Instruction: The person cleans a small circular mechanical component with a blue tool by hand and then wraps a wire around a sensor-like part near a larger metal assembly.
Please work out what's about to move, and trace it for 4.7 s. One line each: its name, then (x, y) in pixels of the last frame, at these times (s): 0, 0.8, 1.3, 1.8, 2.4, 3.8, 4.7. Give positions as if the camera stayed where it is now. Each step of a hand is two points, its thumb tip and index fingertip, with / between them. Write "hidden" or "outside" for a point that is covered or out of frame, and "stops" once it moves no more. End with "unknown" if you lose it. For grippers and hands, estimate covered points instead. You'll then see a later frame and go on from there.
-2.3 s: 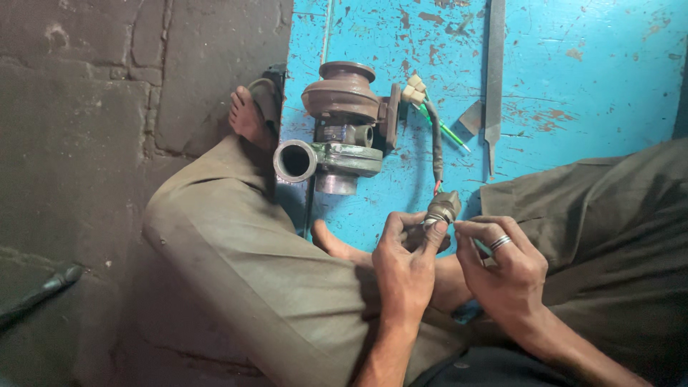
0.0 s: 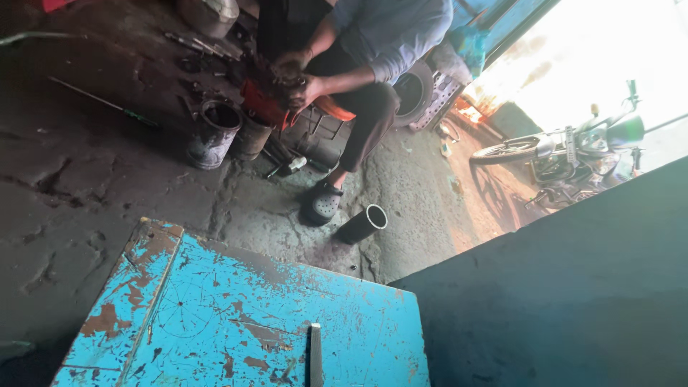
metal turbocharger assembly: outside outside outside outside (199, 349) stops

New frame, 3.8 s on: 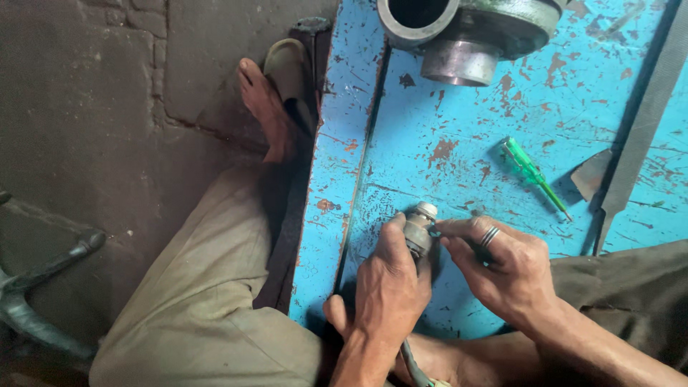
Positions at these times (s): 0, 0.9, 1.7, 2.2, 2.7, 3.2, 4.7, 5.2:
metal sensor-like switch with cable and white connectors: (417, 233) (422, 236) (420, 238) (423, 237) (428, 223) (422, 238) stops
small blue-green hand tool: (469, 246) (466, 262) (462, 266) (461, 265) (457, 258) (459, 270) (463, 268) (456, 283)
left hand: (427, 252)/(399, 217) (412, 260)/(400, 223) (411, 258)/(401, 236) (409, 257)/(405, 232) (413, 245)/(408, 208) (405, 259)/(399, 234) (403, 260)/(401, 236) (404, 259)/(402, 239)
right hand: (448, 241)/(443, 226) (445, 252)/(442, 238) (442, 257)/(440, 243) (441, 259)/(439, 246) (439, 256)/(437, 241) (439, 263)/(435, 249) (442, 260)/(441, 245) (436, 271)/(433, 258)

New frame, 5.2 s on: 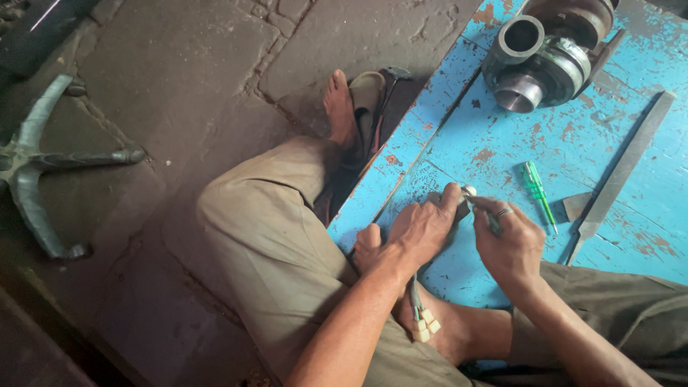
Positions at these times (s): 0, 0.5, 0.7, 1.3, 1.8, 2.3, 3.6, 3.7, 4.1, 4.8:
metal sensor-like switch with cable and white connectors: (462, 200) (463, 201) (463, 201) (462, 200) (456, 201) (447, 202) stops
small blue-green hand tool: (490, 218) (488, 221) (488, 220) (486, 218) (489, 217) (489, 219) (484, 217) (483, 219) (476, 223) (481, 224)
left hand: (442, 213)/(448, 194) (442, 213)/(448, 194) (441, 214)/(448, 192) (443, 210)/(448, 194) (451, 219)/(444, 188) (461, 219)/(442, 194) stops

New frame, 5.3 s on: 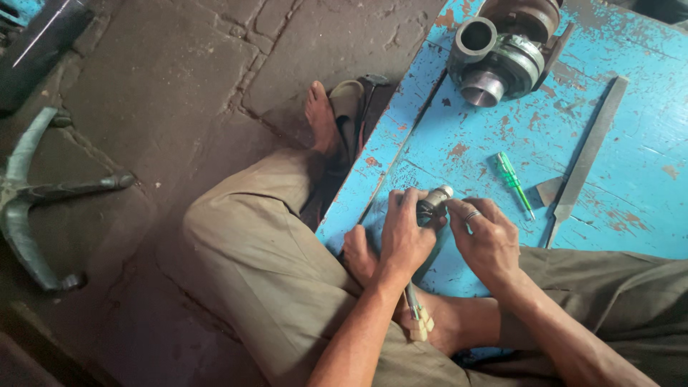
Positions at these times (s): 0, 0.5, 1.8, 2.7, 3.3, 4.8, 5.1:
left hand: (444, 217)/(425, 196) (445, 218)/(429, 194) (442, 222)/(436, 198) stops

